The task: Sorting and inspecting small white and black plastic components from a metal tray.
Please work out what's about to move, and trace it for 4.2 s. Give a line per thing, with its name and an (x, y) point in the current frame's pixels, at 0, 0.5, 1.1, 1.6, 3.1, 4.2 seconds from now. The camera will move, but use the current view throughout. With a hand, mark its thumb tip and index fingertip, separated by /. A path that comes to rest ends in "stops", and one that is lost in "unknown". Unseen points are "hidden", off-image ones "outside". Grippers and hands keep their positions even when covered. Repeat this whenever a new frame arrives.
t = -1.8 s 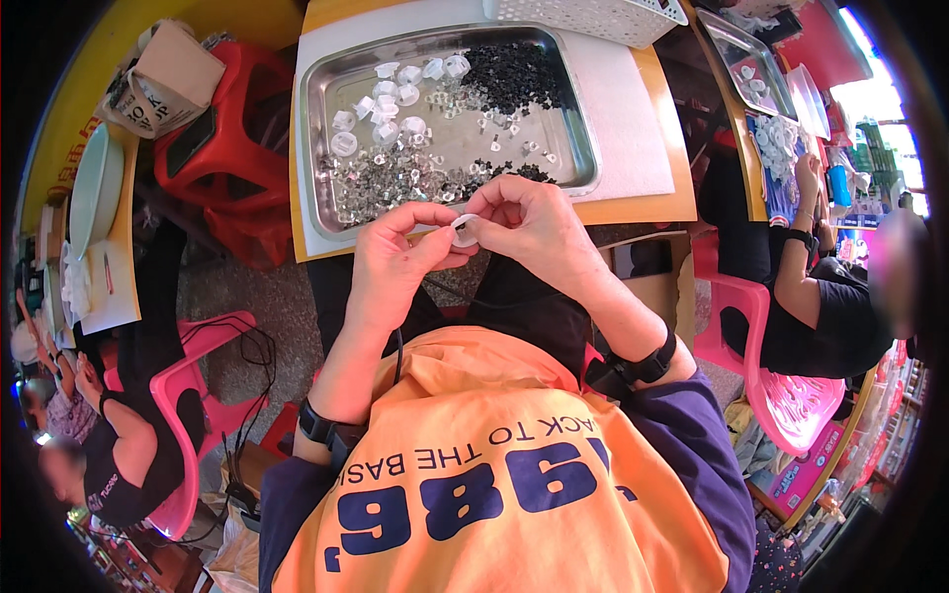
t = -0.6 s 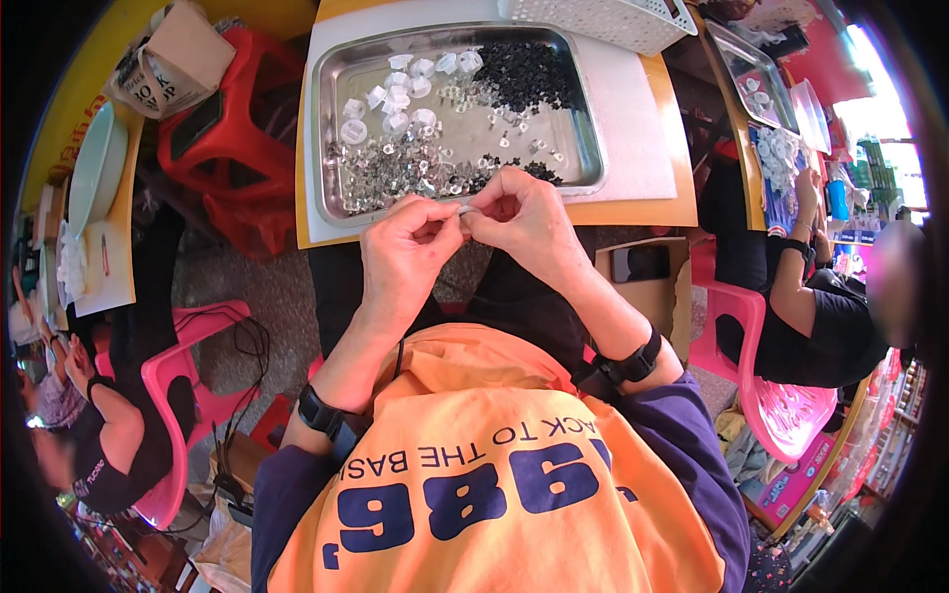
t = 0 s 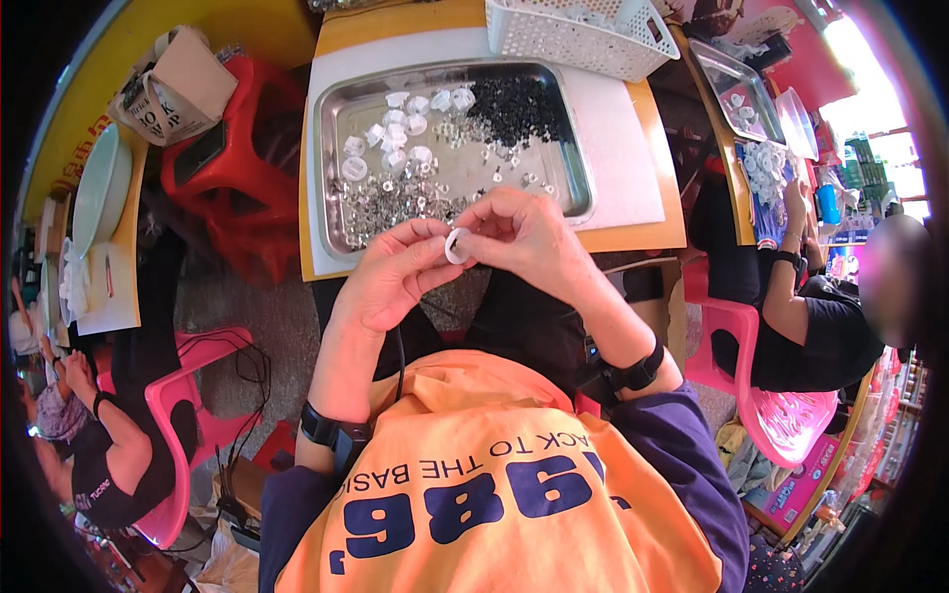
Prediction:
white round plastic cap: (463, 98) (463, 98) (463, 98) (464, 109) (367, 215) (415, 217)
left hand: (437, 239)/(449, 227) (445, 236)/(456, 225) (389, 214)/(417, 199) (392, 215)/(416, 200) (347, 214)/(362, 203) (394, 214)/(411, 204)
right hand: (465, 243)/(469, 229) (463, 237)/(470, 224) (585, 1)/outside (473, 123)/(478, 101) (493, 164)/(489, 155) (436, 220)/(433, 211)

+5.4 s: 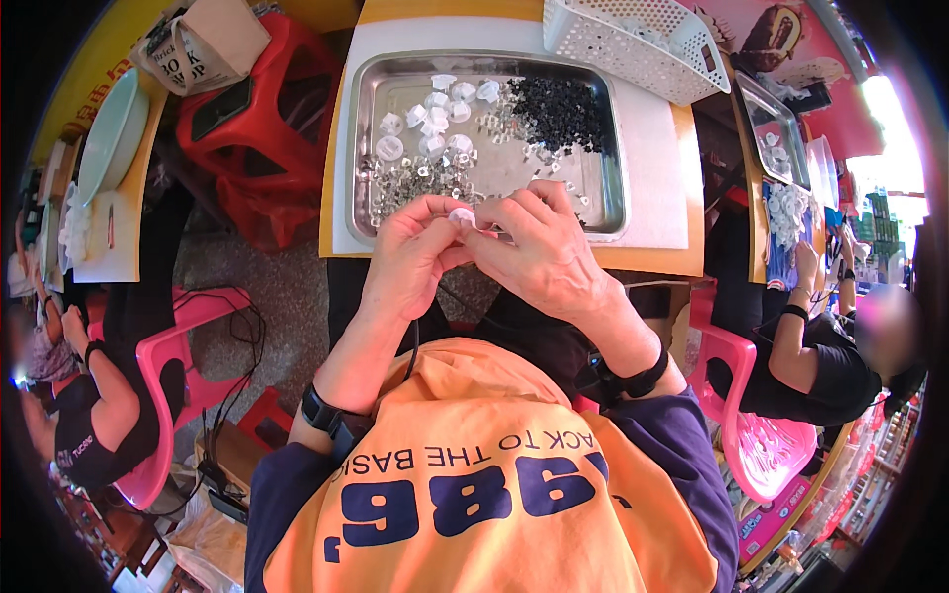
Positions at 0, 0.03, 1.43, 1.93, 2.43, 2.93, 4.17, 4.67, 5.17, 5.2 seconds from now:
white round plastic cap: (463, 219) (463, 218) (456, 223) (457, 223) (461, 219) (468, 221) (482, 243) (481, 245) (485, 257) (485, 258)
small black plastic piece: hidden hidden hidden (574, 147) (537, 172) (539, 190) (488, 236) (488, 237) (491, 247) (491, 247)
left hand: (456, 218)/(468, 206) (456, 219)/(468, 207) (432, 215)/(455, 202) (430, 212)/(456, 203) (434, 205)/(461, 201) (437, 198)/(466, 201) (456, 211)/(484, 225) (455, 212)/(485, 225) (466, 227)/(488, 239) (467, 228)/(488, 240)
right hand: (493, 248)/(489, 234) (493, 249)/(488, 236) (578, 148)/(574, 146) (586, 141)/(580, 143) (553, 172)/(531, 163) (555, 184)/(541, 183) (507, 242)/(511, 227) (510, 241)/(515, 229) (509, 254)/(511, 245) (509, 256)/(511, 247)

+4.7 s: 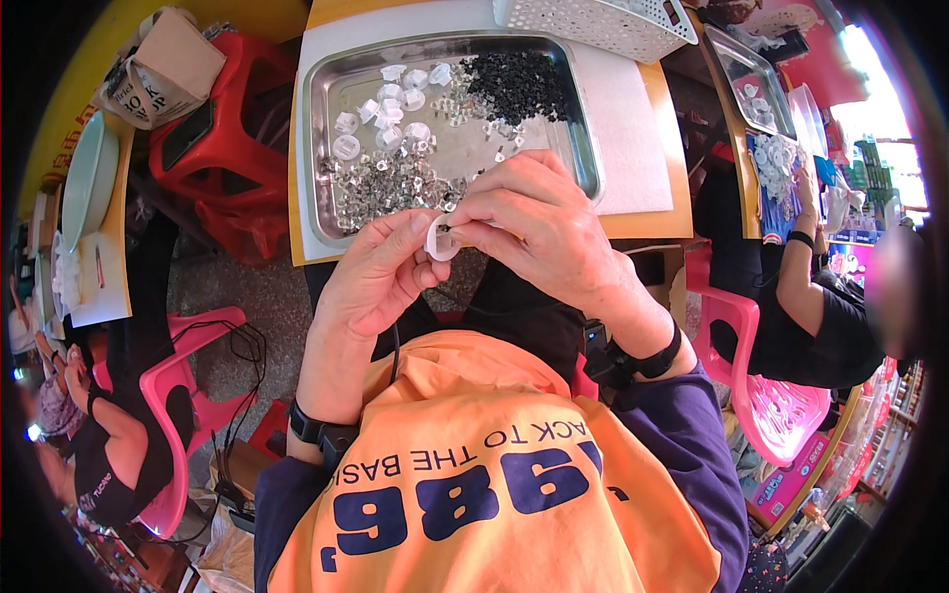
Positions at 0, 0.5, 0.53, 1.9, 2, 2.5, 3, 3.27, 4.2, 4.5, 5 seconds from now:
white round plastic cap: (440, 239) (447, 251) (447, 251) (454, 236) (455, 234) (462, 233) (462, 229) (458, 229) (463, 230) (458, 224) (512, 205)
left hand: (411, 208)/(445, 218) (424, 222)/(450, 232) (425, 223)/(450, 232) (444, 228)/(453, 219) (444, 227)/(454, 218) (450, 229)/(461, 217) (444, 221)/(456, 212) (430, 216)/(448, 208) (442, 237)/(452, 218) (429, 221)/(448, 207) (391, 207)/(425, 194)
right hand: (468, 230)/(470, 218) (470, 245)/(470, 235) (470, 246)/(470, 237) (461, 230)/(469, 225) (463, 228)/(472, 222) (467, 230)/(473, 227) (468, 220)/(472, 219) (467, 214)/(465, 211) (464, 239)/(479, 224) (472, 216)/(467, 211) (547, 218)/(548, 198)

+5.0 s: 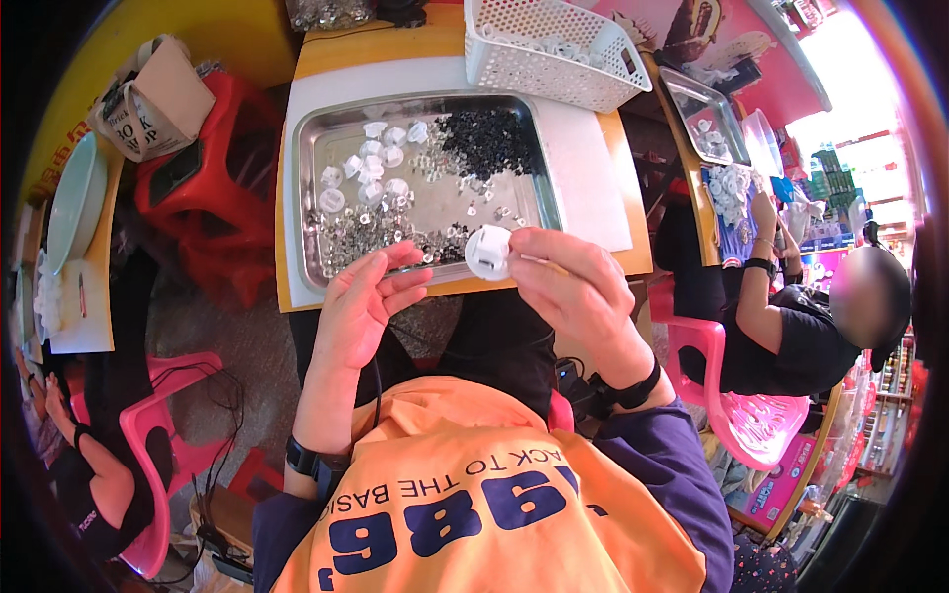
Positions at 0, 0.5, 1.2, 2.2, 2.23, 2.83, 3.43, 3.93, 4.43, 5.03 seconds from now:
white round plastic cap: (417, 133) (417, 133) (422, 131) (412, 206) (409, 217) (396, 268) (379, 261) (402, 248) (404, 257) (407, 254)
small metal clip: hidden hidden hidden hidden hidden hidden hidden (414, 235) (409, 257) hidden
left hand: (378, 255)/(407, 244) (351, 256)/(375, 243) (332, 251)/(353, 235) (369, 237)/(391, 221) (369, 235)/(393, 220) (377, 268)/(389, 245) (359, 262)/(373, 247) (374, 245)/(400, 238) (385, 257)/(402, 245) (394, 261)/(404, 242)
right hand: (520, 261)/(520, 244) (591, 73)/(594, 65) (427, 141)/(430, 122) (432, 188)/(429, 194) (427, 196)/(425, 202) (464, 206)/(459, 202) (440, 184)/(437, 175) (425, 231)/(415, 231) (427, 263)/(420, 250) (425, 262)/(424, 248)

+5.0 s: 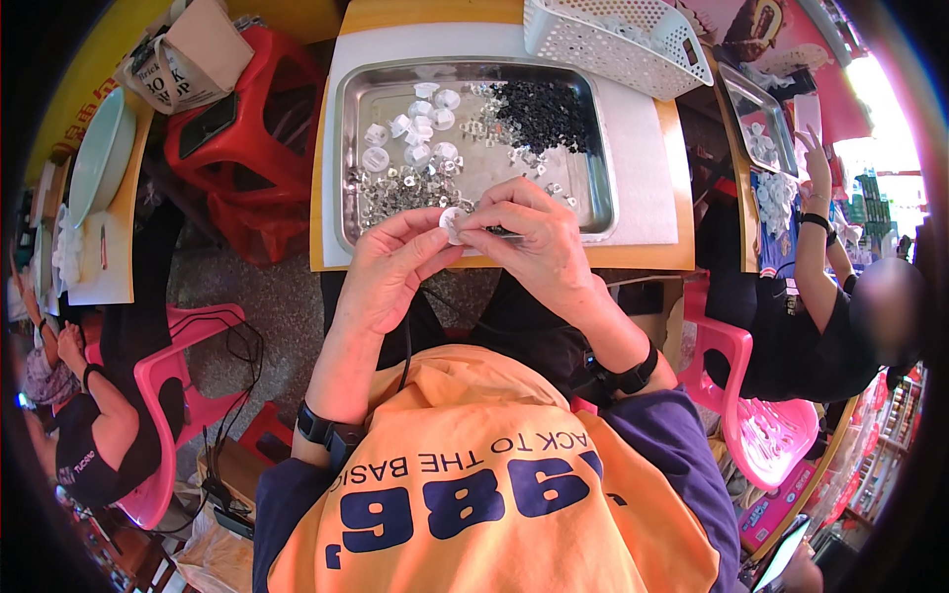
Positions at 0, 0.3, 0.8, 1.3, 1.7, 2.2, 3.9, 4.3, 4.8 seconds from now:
white round plastic cap: (454, 225) (455, 227) (449, 229) (452, 237) (449, 242) (448, 246) (439, 230) (450, 232) (449, 246)
right hand: (470, 234)/(471, 220) (469, 234)/(474, 219) (473, 256)/(458, 231) (472, 262)/(463, 244) (471, 266)/(463, 248) (467, 269)/(462, 255) (791, 194)/(807, 180) (519, 220)/(517, 205) (471, 271)/(457, 250)

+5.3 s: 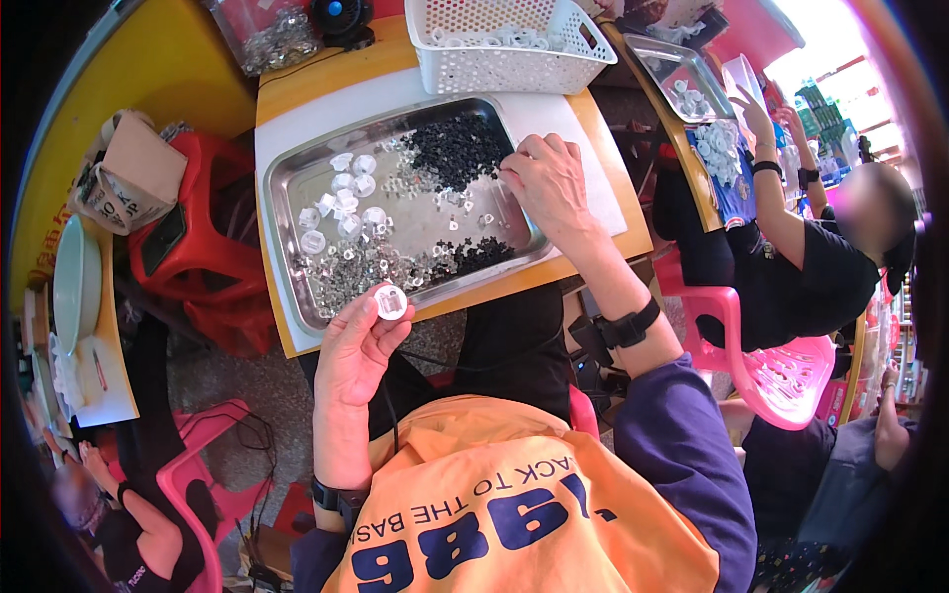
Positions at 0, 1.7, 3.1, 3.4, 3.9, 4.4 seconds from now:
white round plastic cap: (390, 302) (403, 305) (411, 322) (411, 328) (418, 325) (422, 310)
small black plastic piece: hidden (435, 266) (411, 321) (406, 323) (415, 321) (418, 308)
left hand: (364, 300)/(381, 283) (371, 300)/(398, 286) (379, 308)/(411, 303) (381, 309)/(413, 307) (392, 313)/(413, 304) (404, 313)/(415, 292)
right hand: (510, 172)/(510, 169) (451, 255)/(433, 251) (430, 311)/(419, 302) (426, 318)/(419, 310) (426, 316)/(417, 298) (423, 302)/(429, 295)

